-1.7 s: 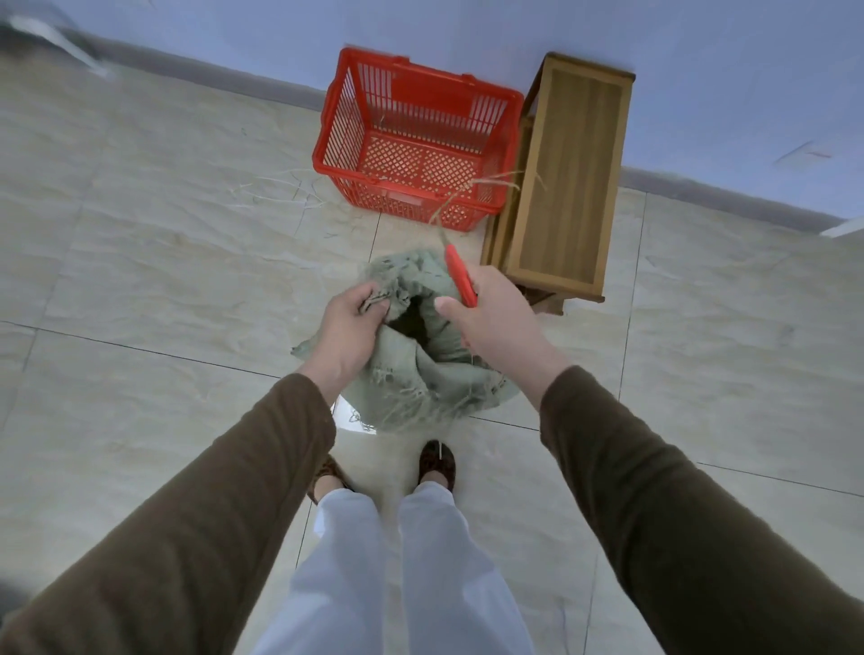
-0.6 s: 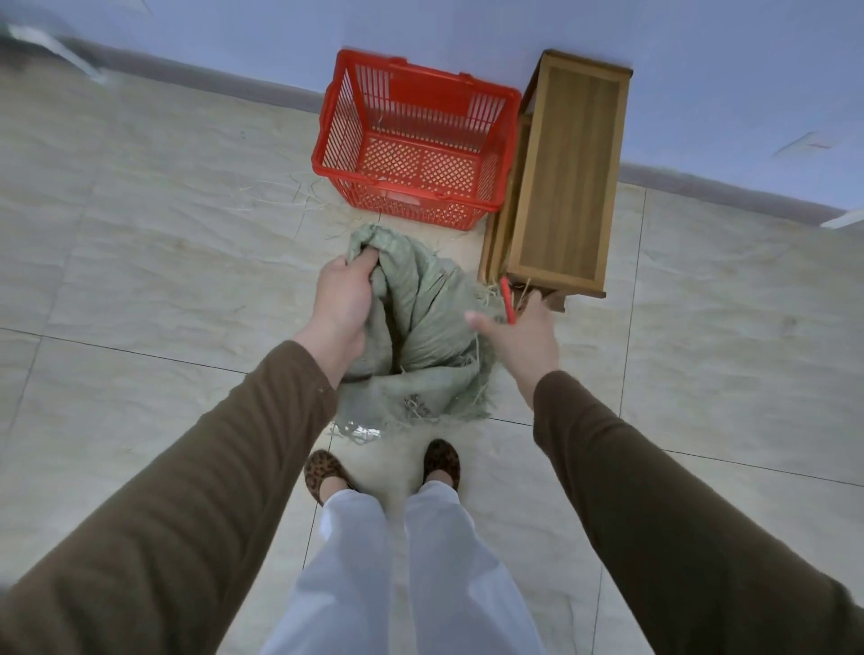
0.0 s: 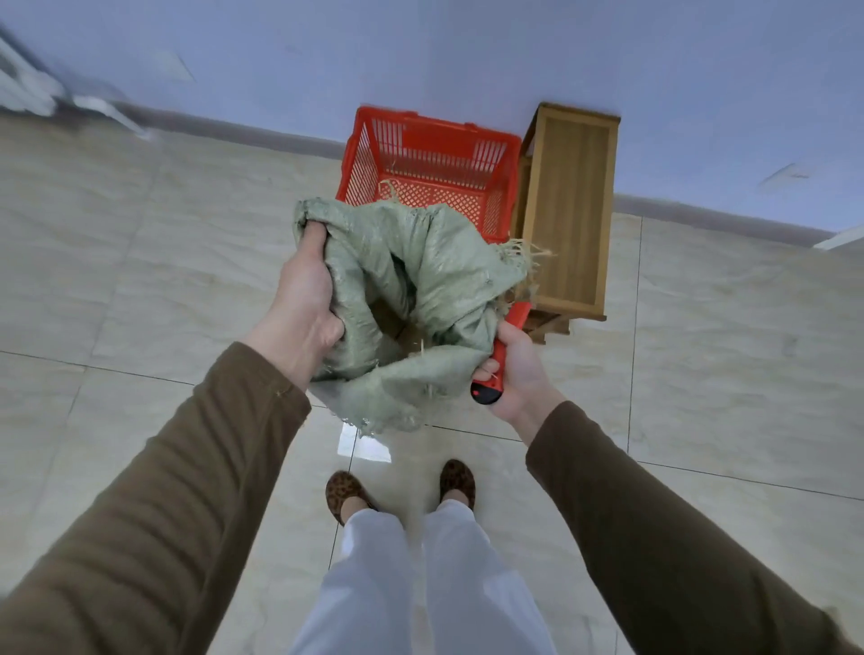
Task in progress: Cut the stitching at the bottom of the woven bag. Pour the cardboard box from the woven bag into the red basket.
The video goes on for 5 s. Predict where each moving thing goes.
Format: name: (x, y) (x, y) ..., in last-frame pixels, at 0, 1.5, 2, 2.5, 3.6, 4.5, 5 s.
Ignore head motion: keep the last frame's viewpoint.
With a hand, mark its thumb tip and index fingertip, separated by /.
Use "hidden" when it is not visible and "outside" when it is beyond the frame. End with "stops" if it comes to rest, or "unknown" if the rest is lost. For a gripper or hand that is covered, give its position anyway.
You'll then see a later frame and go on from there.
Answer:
green woven bag: (405, 304) outside outside outside outside outside outside
red utility knife: (502, 351) hidden outside outside outside outside outside
left hand: (321, 212)/(367, 229) outside/(138, 96) outside outside outside outside outside

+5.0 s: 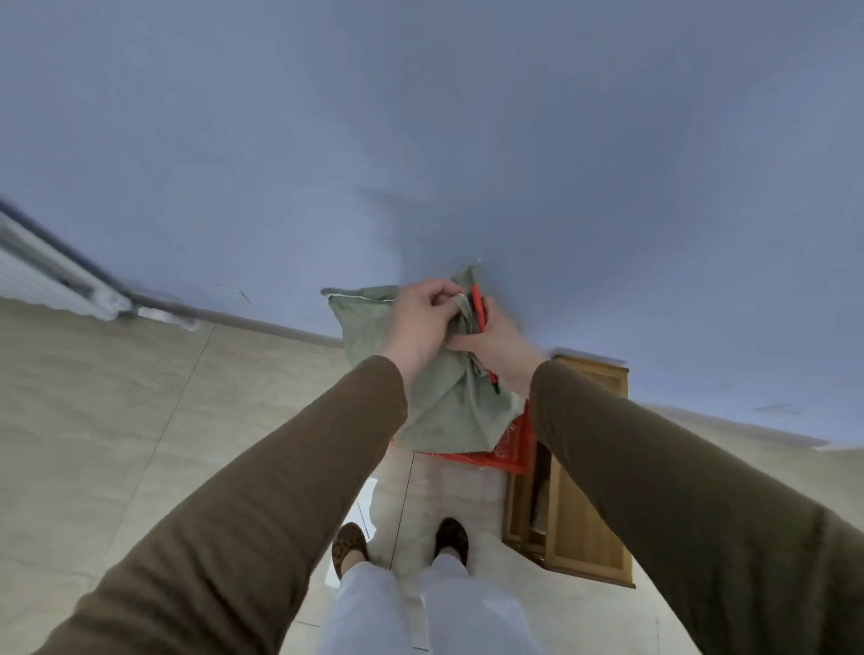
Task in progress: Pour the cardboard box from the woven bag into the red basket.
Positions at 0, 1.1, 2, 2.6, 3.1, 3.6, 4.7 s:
green woven bag: (432, 378) (498, 378) (546, 320) (595, 228) (650, 266) (734, 391) (741, 395)
red utility knife: (481, 317) (531, 300) (658, 187) outside outside outside outside
left hand: (456, 305)/(464, 300) (502, 306)/(524, 298) (526, 235)/(500, 207) outside outside outside outside/(837, 63)
right hand: (445, 336)/(456, 309) (496, 314)/(510, 291) (616, 197)/(605, 169) outside outside outside outside

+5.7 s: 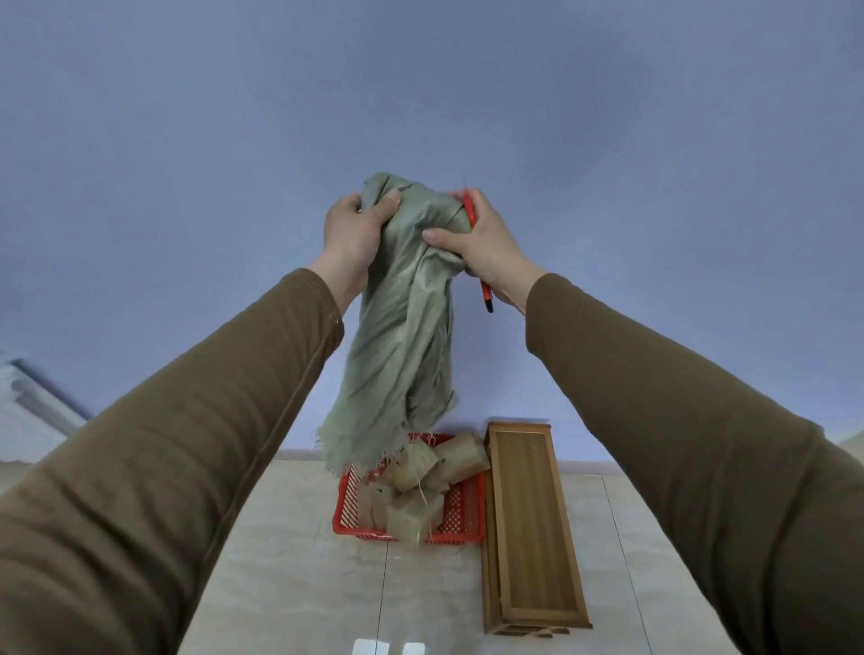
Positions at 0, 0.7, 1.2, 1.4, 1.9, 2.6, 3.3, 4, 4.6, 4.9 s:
green woven bag: (401, 317) (412, 365) (415, 373) (413, 379) (434, 380) (435, 381) (451, 393) (430, 453) (418, 483) (451, 474)
red utility knife: (477, 246) (469, 260) (482, 295) (483, 297) (496, 317) (502, 335) (519, 368) (506, 423) (505, 530) (524, 509)
left hand: (400, 197)/(393, 209) (417, 237)/(396, 232) (447, 307)/(394, 232) (435, 293)/(404, 267) (457, 321)/(414, 265) (443, 281)/(412, 284) (475, 346)/(429, 306) (457, 431)/(410, 387) (415, 434)/(396, 418) (465, 473)/(404, 409)
right hand: (421, 238)/(440, 206) (410, 238)/(436, 207) (437, 246)/(426, 268) (444, 253)/(455, 247) (452, 266)/(448, 277) (447, 321)/(463, 281) (477, 297)/(472, 322) (455, 393)/(470, 372) (417, 470)/(459, 413) (468, 434)/(470, 431)

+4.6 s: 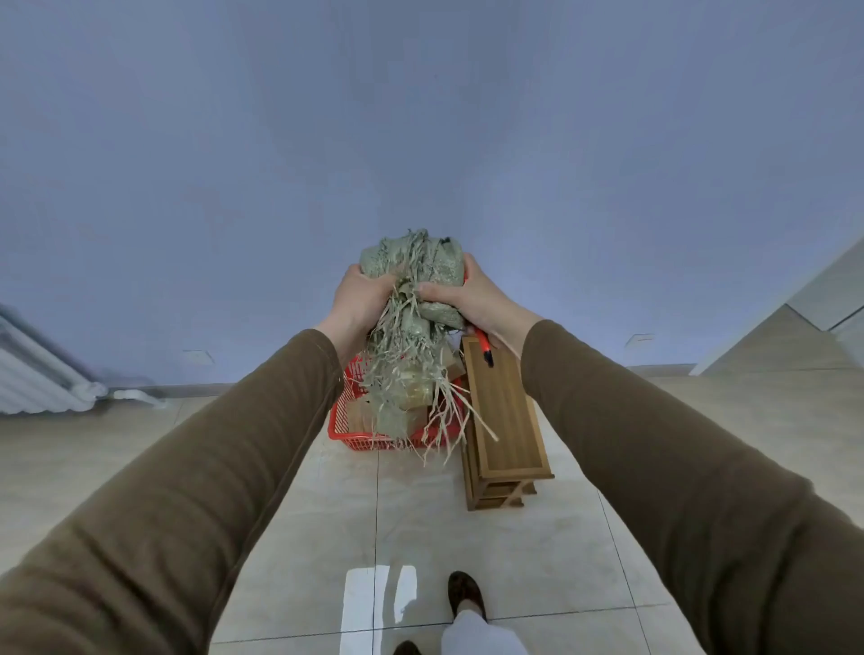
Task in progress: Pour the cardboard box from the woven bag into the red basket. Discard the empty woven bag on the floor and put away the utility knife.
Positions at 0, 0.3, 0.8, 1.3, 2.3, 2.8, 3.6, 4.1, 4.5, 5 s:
green woven bag: (412, 311) (436, 304) (466, 293) (615, 310) (725, 324) (754, 313) (673, 325) (632, 358) (613, 377) (605, 389)
red utility knife: (481, 335) (494, 325) (524, 310) (676, 343) (783, 358) (812, 333) (719, 329) (670, 365) (643, 386) (631, 391)
left hand: (407, 267)/(389, 269) (449, 287)/(395, 262) (477, 294)/(439, 268) (650, 316)/(599, 290) (764, 327)/(712, 303) (785, 311)/(730, 292) (689, 327)/(661, 316) (644, 365)/(621, 354) (620, 383)/(601, 371) (611, 380)/(591, 379)
right hand: (412, 287)/(440, 259) (449, 267)/(450, 275) (478, 274)/(498, 272) (643, 303)/(650, 296) (760, 315)/(754, 319) (789, 299)/(780, 303) (693, 313)/(690, 316) (647, 355)/(646, 352) (623, 381)/(625, 372) (616, 391)/(616, 383)

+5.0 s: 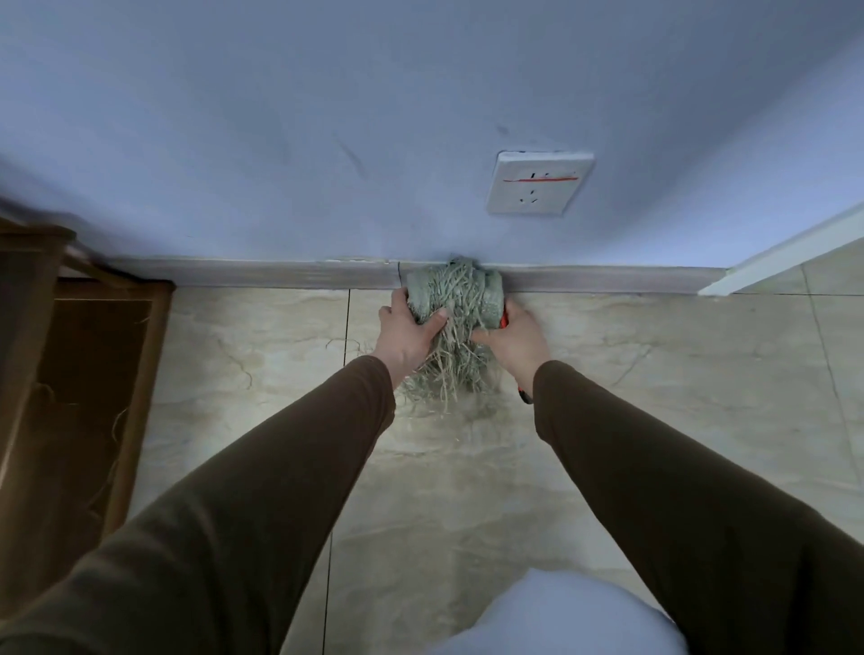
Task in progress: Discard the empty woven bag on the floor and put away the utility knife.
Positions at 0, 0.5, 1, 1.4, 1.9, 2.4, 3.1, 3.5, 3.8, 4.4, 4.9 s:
red utility knife: (510, 338) (518, 345) (491, 333) (501, 352) hidden hidden hidden hidden hidden hidden hidden
left hand: (450, 308)/(411, 295) (428, 321)/(426, 279) (433, 332)/(437, 297) (414, 339)/(409, 297) unknown
right hand: (470, 335)/(477, 312) (534, 309)/(521, 312) (485, 296)/(480, 298) (494, 303)/(485, 296) unknown

